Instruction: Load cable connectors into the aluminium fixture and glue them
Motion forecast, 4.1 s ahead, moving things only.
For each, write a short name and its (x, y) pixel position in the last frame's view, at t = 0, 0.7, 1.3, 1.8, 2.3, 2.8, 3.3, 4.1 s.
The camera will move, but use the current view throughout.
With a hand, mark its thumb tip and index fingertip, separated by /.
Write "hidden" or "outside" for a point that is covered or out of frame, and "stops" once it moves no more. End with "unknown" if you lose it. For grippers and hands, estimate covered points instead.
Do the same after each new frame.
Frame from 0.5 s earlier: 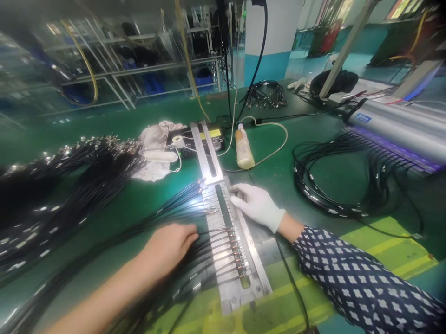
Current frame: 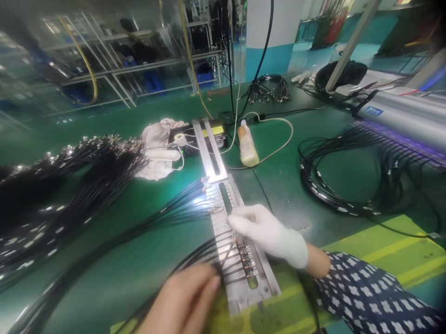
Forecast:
bunch of black cables with connectors: (178, 274) (180, 272) (181, 269) (180, 271) (165, 292) (197, 275) (193, 265) (193, 267)
left hand: (216, 280)/(216, 289) (223, 287)/(234, 262) (226, 300)/(236, 274) (230, 295)/(236, 273) (218, 266)/(221, 248) (202, 238)/(204, 245) (218, 290)/(228, 260) (220, 289)/(236, 262)
right hand: (225, 220)/(244, 240) (224, 240)/(243, 262) (226, 245)/(247, 264) (228, 246)/(253, 255) (236, 229)/(264, 234) (239, 205)/(261, 218) (231, 237)/(251, 249) (233, 245)/(258, 251)

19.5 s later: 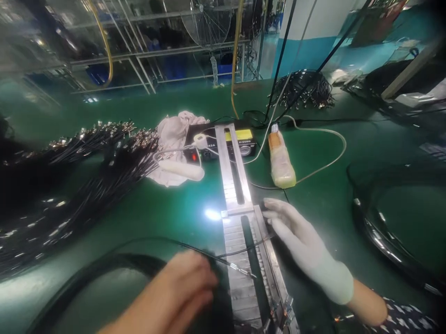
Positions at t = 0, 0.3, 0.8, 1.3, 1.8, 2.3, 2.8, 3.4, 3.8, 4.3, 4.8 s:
single black cable with connector: hidden (217, 258) (221, 242) (208, 246) (223, 254) (200, 246) (222, 226) (229, 225) stops
single black cable with connector: hidden hidden hidden hidden hidden hidden hidden hidden hidden (235, 238) (228, 232)
right hand: (274, 219)/(266, 207) (272, 217)/(264, 209) (271, 219)/(261, 212) (264, 240)/(258, 226) (250, 266)/(255, 260) (256, 241)/(257, 244) (268, 219)/(262, 210) (267, 219)/(261, 211) (269, 217)/(263, 210) (285, 218)/(278, 214) (282, 220)/(275, 215)

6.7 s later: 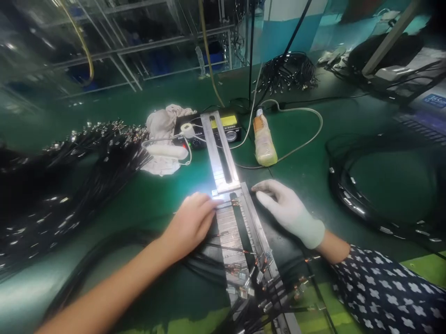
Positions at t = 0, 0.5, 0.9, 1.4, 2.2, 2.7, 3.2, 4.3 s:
single black cable with connector: hidden (216, 246) (223, 221) (221, 221) (222, 214) stops
left hand: (213, 213)/(222, 210) (208, 240)/(208, 244) (228, 221)/(230, 225) (216, 224)/(218, 220) (204, 223)/(220, 217) (206, 220)/(221, 212) (206, 224)/(224, 215) (212, 225)/(217, 222)

